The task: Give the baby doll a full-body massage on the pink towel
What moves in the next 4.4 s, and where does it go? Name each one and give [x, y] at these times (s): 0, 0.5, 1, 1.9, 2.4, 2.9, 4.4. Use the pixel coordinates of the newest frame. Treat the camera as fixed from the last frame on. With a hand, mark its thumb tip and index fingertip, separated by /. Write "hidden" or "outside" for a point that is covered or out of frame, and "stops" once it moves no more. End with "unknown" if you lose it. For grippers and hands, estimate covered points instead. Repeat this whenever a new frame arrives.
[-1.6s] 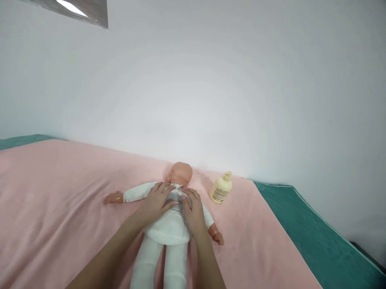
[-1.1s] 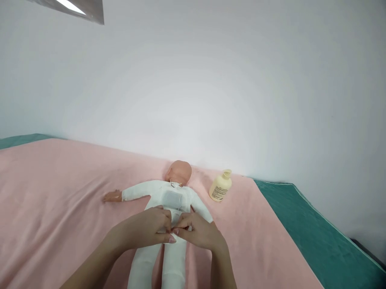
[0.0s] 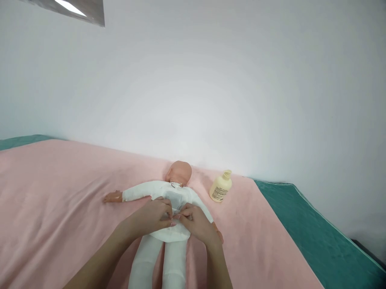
left hand: [175, 221]/[171, 222] [175, 219]/[173, 220] [176, 218]/[175, 218] [174, 215]/[175, 214] [175, 204]/[174, 206] [174, 199]/[174, 196] [175, 197]/[176, 190]
right hand: [179, 216]/[175, 225] [178, 212]/[174, 220] [178, 212]/[173, 218] [180, 204]/[177, 213] [182, 201]/[179, 205] [181, 201]/[178, 195] [179, 199]/[176, 191]

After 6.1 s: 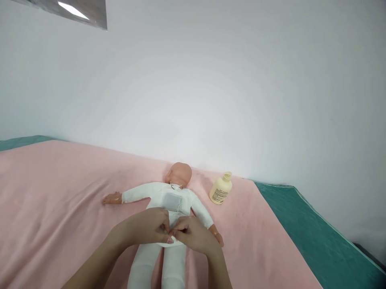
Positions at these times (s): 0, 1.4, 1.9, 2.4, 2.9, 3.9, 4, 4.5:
left hand: [172, 237]/[168, 236] [176, 225]/[174, 220] [176, 223]/[175, 219] [175, 223]/[175, 220] [176, 223]/[175, 221] [176, 227]/[174, 225] [176, 232]/[173, 231] [168, 265]/[170, 250]

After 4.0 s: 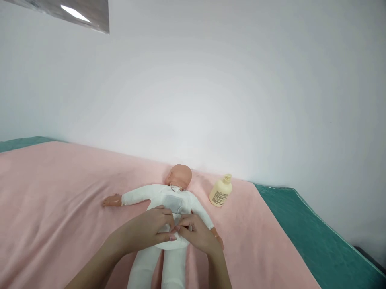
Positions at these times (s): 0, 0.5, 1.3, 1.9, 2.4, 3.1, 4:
left hand: [177, 235]/[174, 234] [169, 269]/[170, 253] [171, 232]/[170, 232] [173, 220]/[173, 220] [175, 202]/[175, 202] [175, 202]/[177, 194] [173, 197]/[174, 190]
right hand: [179, 228]/[172, 238] [179, 246]/[179, 255] [179, 224]/[171, 231] [179, 214]/[172, 217] [184, 205]/[180, 199] [183, 199]/[177, 196] [183, 197]/[178, 192]

